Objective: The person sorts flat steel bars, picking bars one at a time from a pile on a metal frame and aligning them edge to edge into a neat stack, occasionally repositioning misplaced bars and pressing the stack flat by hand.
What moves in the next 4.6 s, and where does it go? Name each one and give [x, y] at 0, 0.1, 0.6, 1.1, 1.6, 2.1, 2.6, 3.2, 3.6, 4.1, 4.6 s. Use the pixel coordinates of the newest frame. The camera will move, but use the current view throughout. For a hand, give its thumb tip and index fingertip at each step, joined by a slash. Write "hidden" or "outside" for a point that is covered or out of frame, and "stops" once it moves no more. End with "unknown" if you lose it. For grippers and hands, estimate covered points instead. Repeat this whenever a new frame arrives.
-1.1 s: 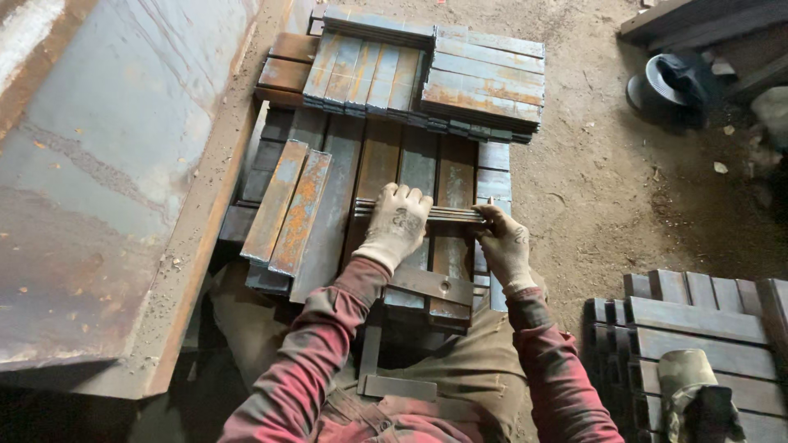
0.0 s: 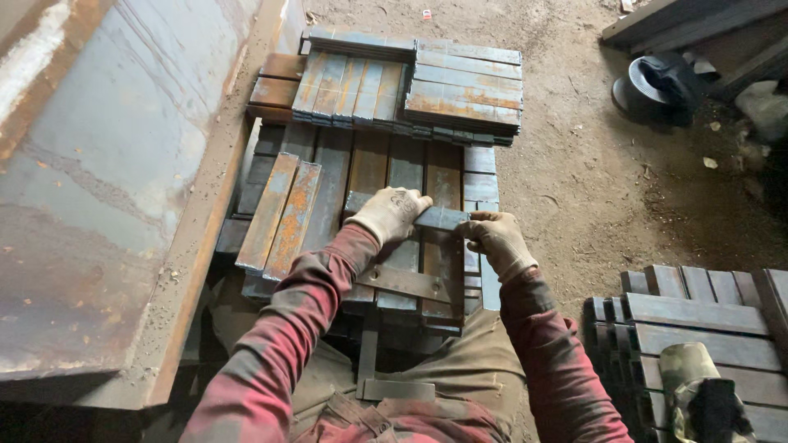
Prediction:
bundle of blue-grey flat steel bars: [412, 213] [412, 213] [408, 211] [364, 144] [338, 50] [357, 60] stops
bundle of orange rust-speckled steel bars: [293, 219] [293, 219] [293, 219] [293, 219] [293, 219] [293, 219] [293, 219] [293, 219] [293, 219] [293, 219] [293, 203]
left hand: [414, 225]/[427, 206] [414, 223]/[428, 206] [412, 227]/[423, 208] [367, 157]/[381, 140] [342, 58]/[352, 51] [359, 71]/[370, 58] [362, 83]/[386, 19] [361, 76]/[375, 44] [385, 98]/[387, 58] [311, 254]/[241, 213] [301, 220]/[262, 195]
right hand: [461, 220]/[459, 217] [461, 219]/[458, 216] [494, 201]/[490, 194] [477, 183]/[484, 179] [476, 201]/[488, 195] [476, 207]/[489, 202] [476, 207]/[488, 201] [479, 209]/[493, 200] [477, 198]/[500, 196] [472, 198]/[487, 190] [531, 347]/[539, 332]

